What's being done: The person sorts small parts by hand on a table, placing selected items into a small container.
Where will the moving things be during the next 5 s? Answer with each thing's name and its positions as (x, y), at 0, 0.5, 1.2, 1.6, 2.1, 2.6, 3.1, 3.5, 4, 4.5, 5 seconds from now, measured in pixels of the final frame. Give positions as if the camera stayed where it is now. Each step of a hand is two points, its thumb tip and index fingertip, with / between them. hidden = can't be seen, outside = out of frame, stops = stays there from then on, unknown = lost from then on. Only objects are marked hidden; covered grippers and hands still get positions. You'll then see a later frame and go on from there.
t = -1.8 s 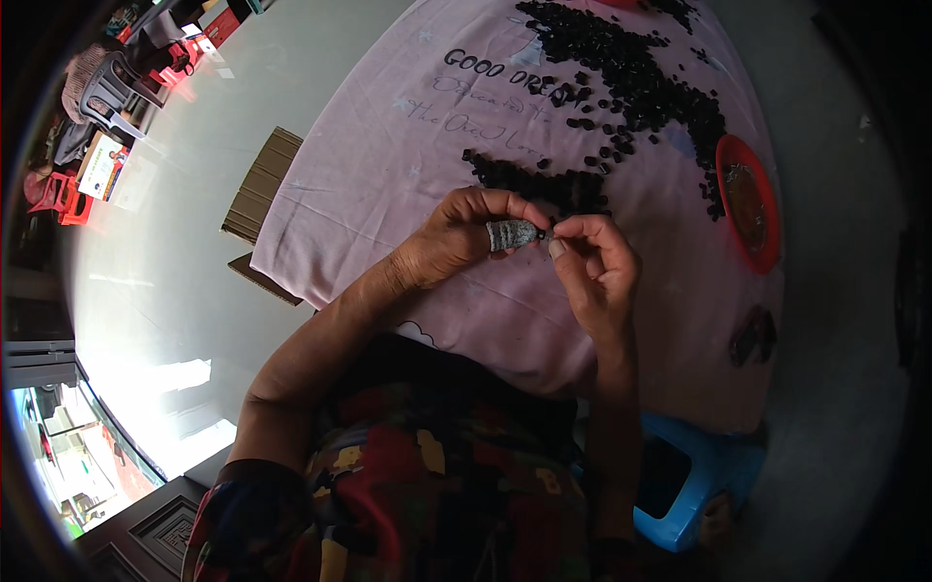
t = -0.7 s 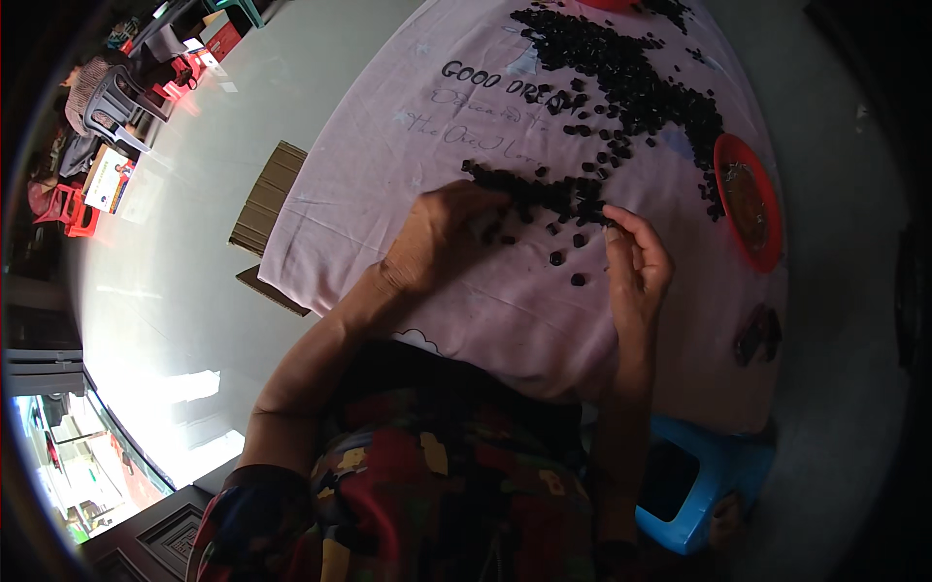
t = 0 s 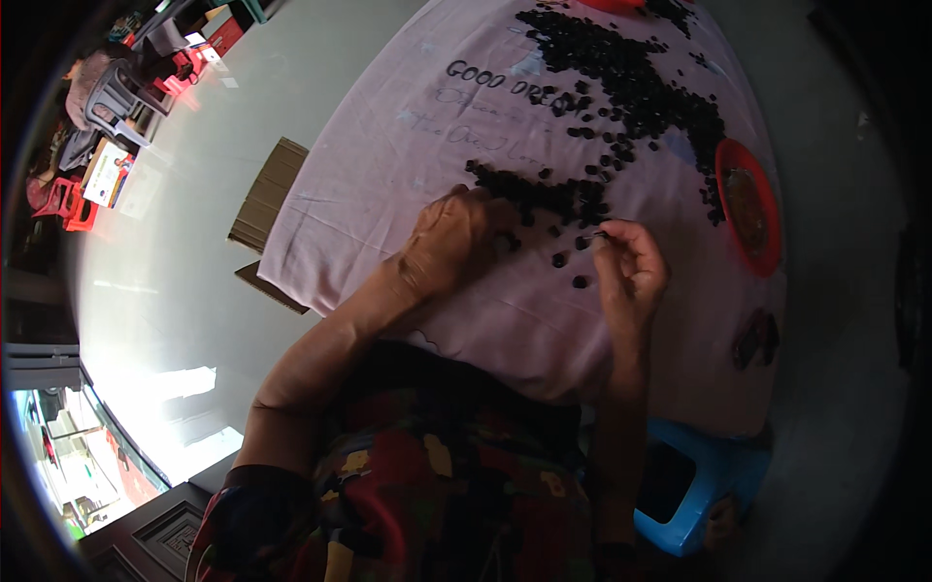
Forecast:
small black plastic piece: (601, 234) (577, 239) (568, 237) (570, 238) (564, 242) (568, 239) (577, 239) (565, 241) (562, 245) (547, 256) hidden
small black plastic cap: hidden hidden (548, 233) (553, 240) (551, 245) (548, 232) (546, 226) (551, 237) (553, 244) (543, 257) hidden
left hand: (486, 237)/(504, 222) (515, 242)/(533, 228) (526, 234)/(539, 222) (534, 245)/(551, 229) (541, 252)/(552, 233) (529, 231)/(543, 220) (526, 222)/(540, 214) (532, 237)/(547, 224) (537, 241)/(550, 233) (524, 258)/(553, 252) (529, 276)/(547, 262)
right hand: (599, 239)/(607, 225) (576, 246)/(581, 233) (572, 249)/(578, 229) (571, 250)/(577, 234) (564, 251)/(573, 238) (564, 250)/(574, 236) (576, 250)/(584, 232) (567, 251)/(575, 236) (564, 256)/(569, 240) (556, 268)/(563, 248) (531, 281)/(531, 246)

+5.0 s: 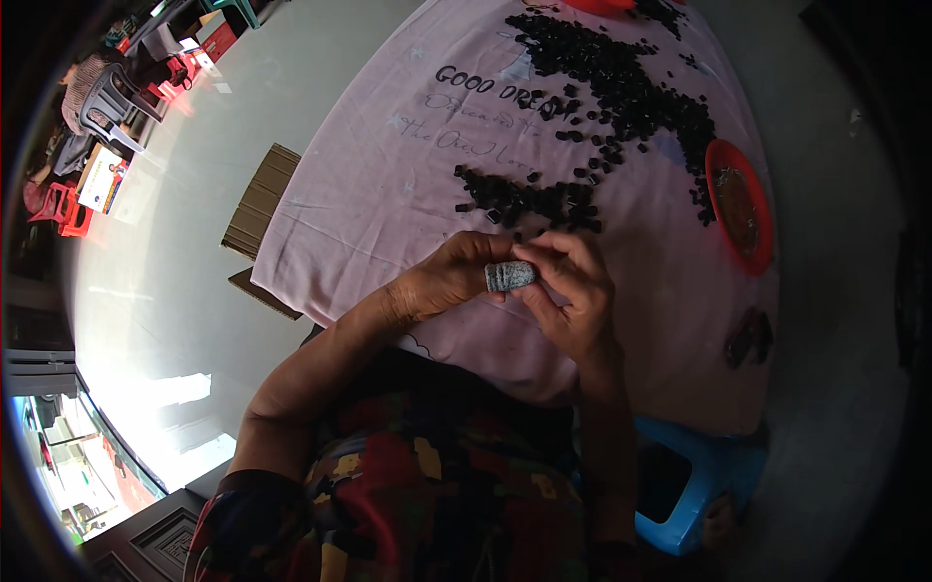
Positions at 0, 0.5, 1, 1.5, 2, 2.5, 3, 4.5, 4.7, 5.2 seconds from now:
left hand: (520, 279)/(538, 265) (530, 275)/(542, 273) (529, 295)/(544, 285) (523, 290)/(538, 285) (523, 292)/(538, 281) (251, 219)/(255, 204) (242, 196)/(243, 173) (483, 241)/(486, 175) stops
right hand: (522, 284)/(522, 250) (518, 284)/(516, 248) (510, 285)/(493, 237) (509, 285)/(493, 232) (510, 285)/(496, 233) (673, 273)/(689, 258) (709, 279)/(719, 262) (750, 209)/(754, 201) (726, 202)/(728, 190) (724, 234)/(742, 235)

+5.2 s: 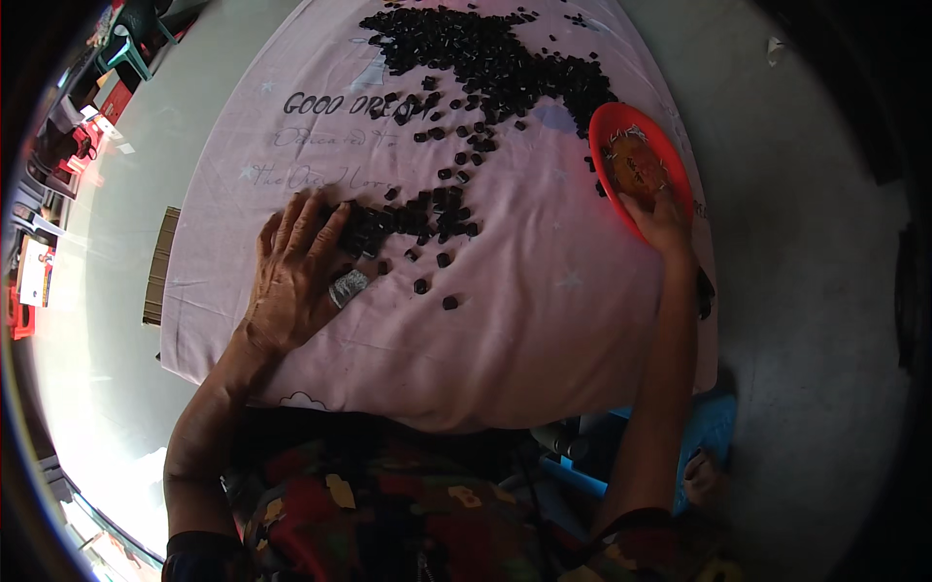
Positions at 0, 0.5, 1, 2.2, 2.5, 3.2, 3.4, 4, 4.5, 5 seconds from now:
bunch of small metal pins: hidden (638, 197) (657, 207) (585, 262) stops
left hand: (355, 270)/(342, 204) (358, 270)/(340, 203) (360, 268)/(341, 203) (358, 264)/(339, 203) (337, 253)/(339, 222) (334, 226)/(349, 205) (341, 225)/(349, 204) (374, 249)/(378, 231) (383, 265)/(399, 250) (396, 265)/(409, 251)
right hand: (632, 191)/(653, 186) (629, 200)/(633, 195) (651, 203)/(651, 197) (634, 204)/(635, 201) (614, 253)/(616, 248) (549, 239)/(552, 226) (528, 241)/(530, 232) (601, 246)/(605, 236) (580, 233)/(582, 228) (586, 245)/(592, 236)

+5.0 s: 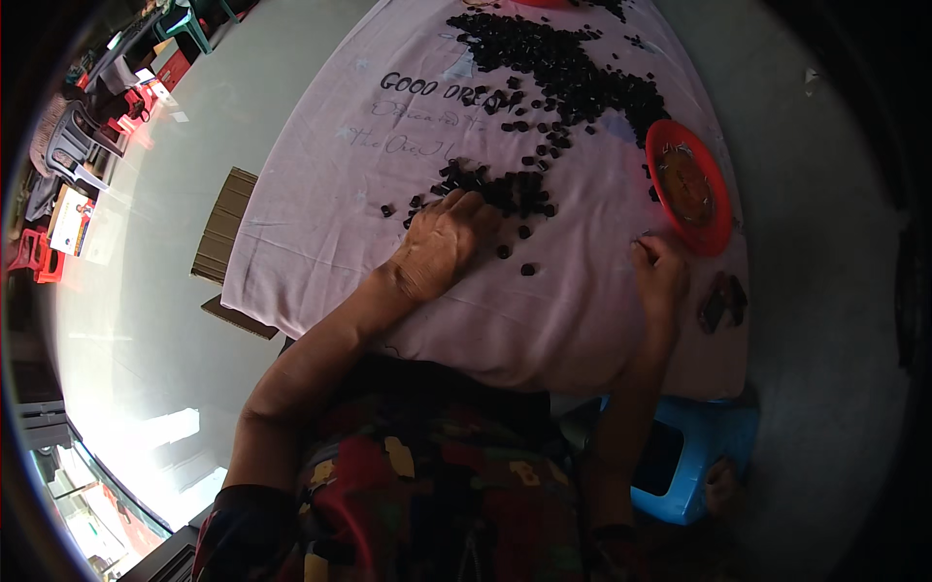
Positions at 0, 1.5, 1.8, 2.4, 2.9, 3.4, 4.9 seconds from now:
small black plastic piece: hidden (487, 239) (495, 239) (499, 245) (491, 251) (492, 252) (472, 226)
thin metal pin: hidden hidden (535, 239) (507, 240) (495, 250) hidden (478, 222)
left hand: (480, 233)/(492, 223) (480, 245)/(491, 233) (484, 252)/(496, 231) (472, 260)/(495, 241) (461, 266)/(486, 243) (476, 254)/(482, 241) (460, 238)/(472, 226)
right hand: (640, 247)/(645, 239) (635, 246)/(634, 241) (548, 243)/(546, 234) (514, 247)/(515, 231) (504, 255)/(502, 247) (499, 255)/(493, 241) (526, 213)/(523, 193)

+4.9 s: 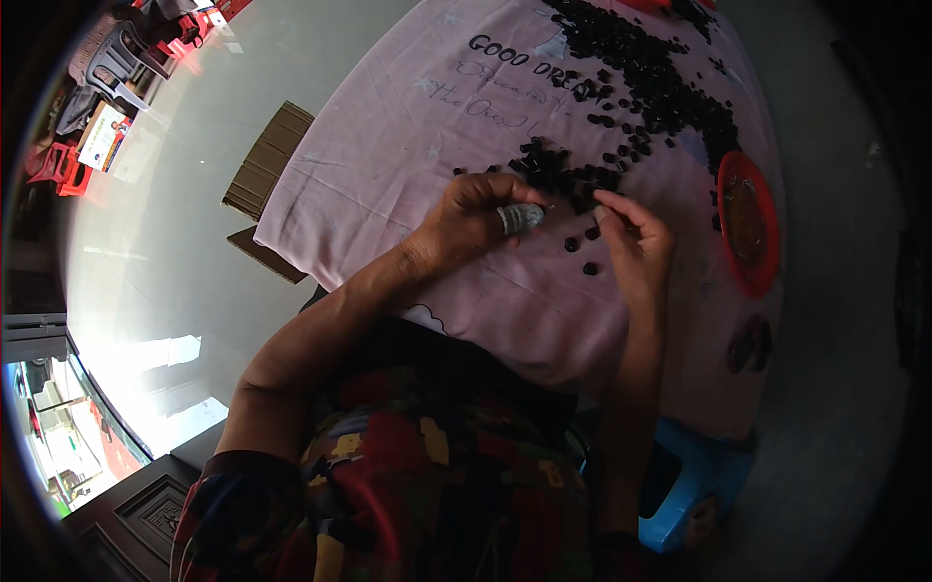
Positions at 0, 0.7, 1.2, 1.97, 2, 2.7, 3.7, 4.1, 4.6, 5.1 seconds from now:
small black plastic piece: (545, 211) (544, 229) (539, 214) (545, 224) (545, 224) (547, 238) (544, 246) (543, 249) (548, 237) (546, 239)
thin metal pin: (552, 208) (554, 227) (548, 213) (552, 225) (553, 225) hidden hidden hidden hidden hidden
small black plastic cap: hidden hidden hidden (566, 236) (566, 235) (557, 239) (551, 246) (548, 249) (552, 237) (550, 239)
left hand: (530, 220)/(544, 211) (530, 234)/(539, 222) (525, 217)/(535, 211) (529, 233)/(541, 220) (529, 234)/(541, 220) (531, 244)/(545, 232) (540, 250)/(557, 256) (520, 263)/(559, 251) (528, 237)/(562, 240) (524, 233)/(553, 242)
right hand: (599, 210)/(599, 189) (571, 248)/(568, 231) (550, 253)/(550, 234) (569, 250)/(566, 225) (567, 249)/(564, 224) (561, 249)/(563, 234) (559, 253)/(557, 236) (558, 254)/(558, 238) (559, 247)/(561, 230) (556, 250)/(555, 234)

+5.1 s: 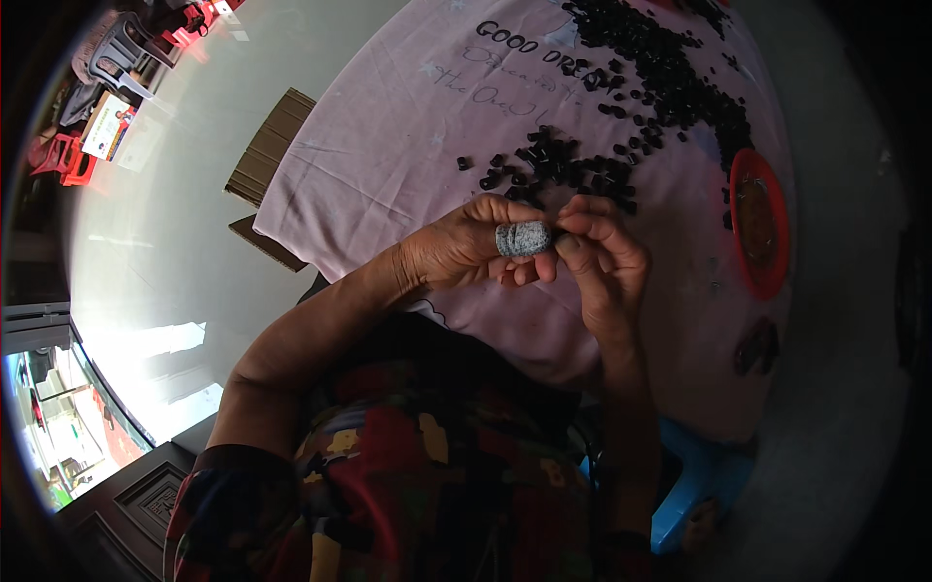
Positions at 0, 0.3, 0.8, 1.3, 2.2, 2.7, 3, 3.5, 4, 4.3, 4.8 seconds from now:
small black plastic piece: hidden hidden hidden hidden hidden hidden (579, 236) (602, 235) (601, 229) stops
left hand: (532, 226)/(561, 236) (543, 247)/(567, 249) (542, 270)/(556, 255) (519, 255)/(542, 237) (352, 145)/(390, 106) (530, 214)/(553, 204) (563, 246)/(573, 232) (584, 236)/(597, 229) (581, 223)/(596, 219) (581, 225)/(595, 218) (582, 223)/(603, 219)
right hand: (564, 244)/(563, 228) (559, 257)/(556, 216) (533, 262)/(534, 228) (552, 264)/(554, 214) (690, 241)/(691, 230) (690, 239)/(690, 228) (691, 245)/(694, 231) (612, 232)/(614, 211) (615, 229)/(619, 210) (622, 228)/(632, 210) (617, 231)/(627, 214)

